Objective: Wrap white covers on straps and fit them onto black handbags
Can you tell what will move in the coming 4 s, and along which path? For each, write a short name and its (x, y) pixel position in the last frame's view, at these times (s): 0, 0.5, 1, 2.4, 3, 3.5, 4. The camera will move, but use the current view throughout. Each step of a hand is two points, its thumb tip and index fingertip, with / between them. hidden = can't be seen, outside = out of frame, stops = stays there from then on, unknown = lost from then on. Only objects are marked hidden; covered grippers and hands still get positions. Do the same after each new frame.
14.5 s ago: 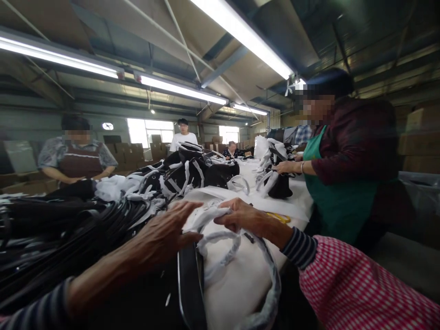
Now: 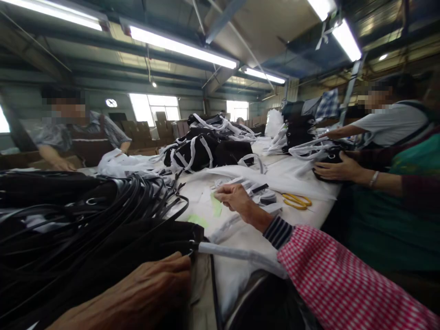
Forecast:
black handbag with white-wrapped handles: hidden hidden (161, 315) (166, 285) (165, 280) (170, 265) (163, 272)
small green paper tag: (217, 205) (198, 273) hidden hidden hidden hidden hidden
right hand: (216, 197)/(215, 199) (202, 271)/(201, 274) (194, 264)/(192, 268) (203, 259)/(202, 256) (205, 249)/(201, 252) (220, 191)/(218, 193) (203, 209)/(200, 211)

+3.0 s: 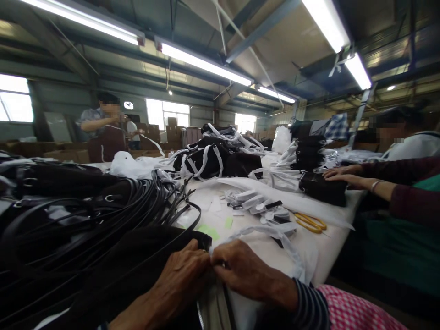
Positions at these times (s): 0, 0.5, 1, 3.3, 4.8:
black handbag with white-wrapped handles: (175, 293) (176, 278) (170, 285) (179, 300) (182, 320)
coiled white-wrapped strap with metal clasps: hidden hidden hidden (251, 222) (245, 261)
left hand: (203, 267)/(201, 276) (193, 277)/(209, 260) (199, 274)/(203, 272) (201, 266)/(207, 262) (205, 278)/(221, 279)
right hand: (219, 264)/(215, 267) (233, 203)/(230, 205) (215, 220)/(211, 221) (257, 204)/(264, 202) (259, 245)/(254, 247)

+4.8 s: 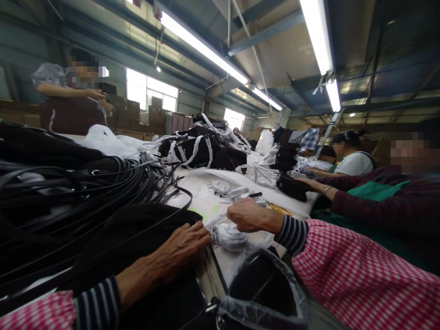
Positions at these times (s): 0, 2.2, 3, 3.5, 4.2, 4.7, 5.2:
black handbag with white-wrapped handles: (175, 280) hidden (165, 288) (169, 287) (167, 289) (169, 279) (173, 276)
coiled white-wrapped strap with metal clasps: (230, 236) (216, 236) (222, 255) (229, 257) (227, 268) (229, 260) (231, 246)
right hand: (243, 223)/(238, 225) (216, 232)/(215, 227) (204, 242)/(201, 245) (202, 246)/(197, 238) (206, 248)/(202, 249) (215, 239)/(210, 240) (231, 222)/(233, 226)

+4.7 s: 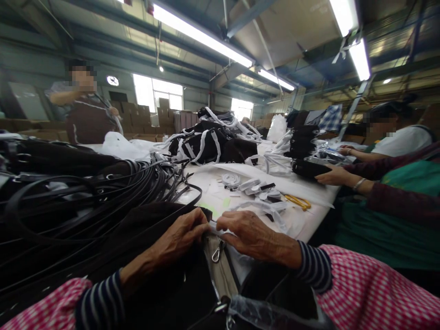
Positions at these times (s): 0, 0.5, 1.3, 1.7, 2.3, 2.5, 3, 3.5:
black handbag with white-wrapped handles: (182, 275) (185, 272) (187, 267) stops
coiled white-wrapped strap with metal clasps: (241, 257) (242, 242) (236, 249) (234, 251) (232, 253) (231, 253) (241, 254) (242, 256)
left hand: (210, 224)/(205, 231) (215, 223)/(211, 229) (215, 223)/(212, 225) (214, 222)/(208, 220) (212, 221)/(207, 221) (212, 219)/(207, 221) (213, 218)/(205, 218) (215, 223)/(210, 220)
right hand: (225, 236)/(220, 236) (240, 218)/(243, 222) (215, 215)/(214, 216) (211, 216)/(216, 220) (208, 216)/(213, 228) (207, 215)/(212, 224) stops

